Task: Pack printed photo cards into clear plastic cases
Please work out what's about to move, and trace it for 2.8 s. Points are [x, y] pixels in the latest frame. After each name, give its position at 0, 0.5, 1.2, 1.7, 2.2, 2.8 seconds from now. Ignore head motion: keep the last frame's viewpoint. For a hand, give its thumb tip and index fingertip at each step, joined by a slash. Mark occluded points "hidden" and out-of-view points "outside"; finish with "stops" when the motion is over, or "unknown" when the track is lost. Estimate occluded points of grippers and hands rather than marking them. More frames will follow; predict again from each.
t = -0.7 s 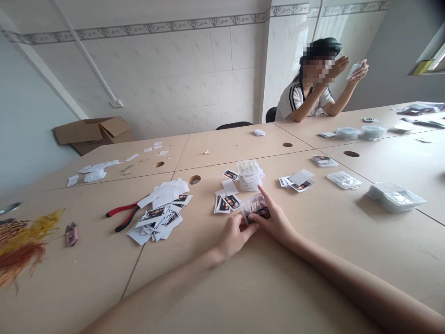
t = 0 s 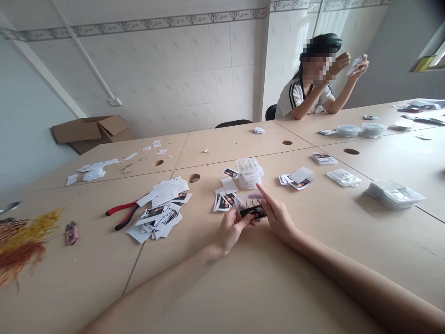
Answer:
clear plastic case: [250, 204] [250, 205] [244, 198] [260, 216] [256, 215] [253, 209]
dark printed photo card: [253, 212] [254, 212] [248, 203] [259, 208] [253, 207] [249, 202]
left hand: [254, 213]/[255, 208] [256, 214]/[256, 207] [250, 209]/[249, 201] [254, 217]/[249, 206] [248, 209]/[245, 208] [244, 206]/[239, 210]
right hand: [262, 203]/[255, 185] [263, 200]/[253, 190] [255, 206]/[250, 201] [259, 201]/[258, 192] [259, 197]/[253, 204] [247, 218]/[252, 191]

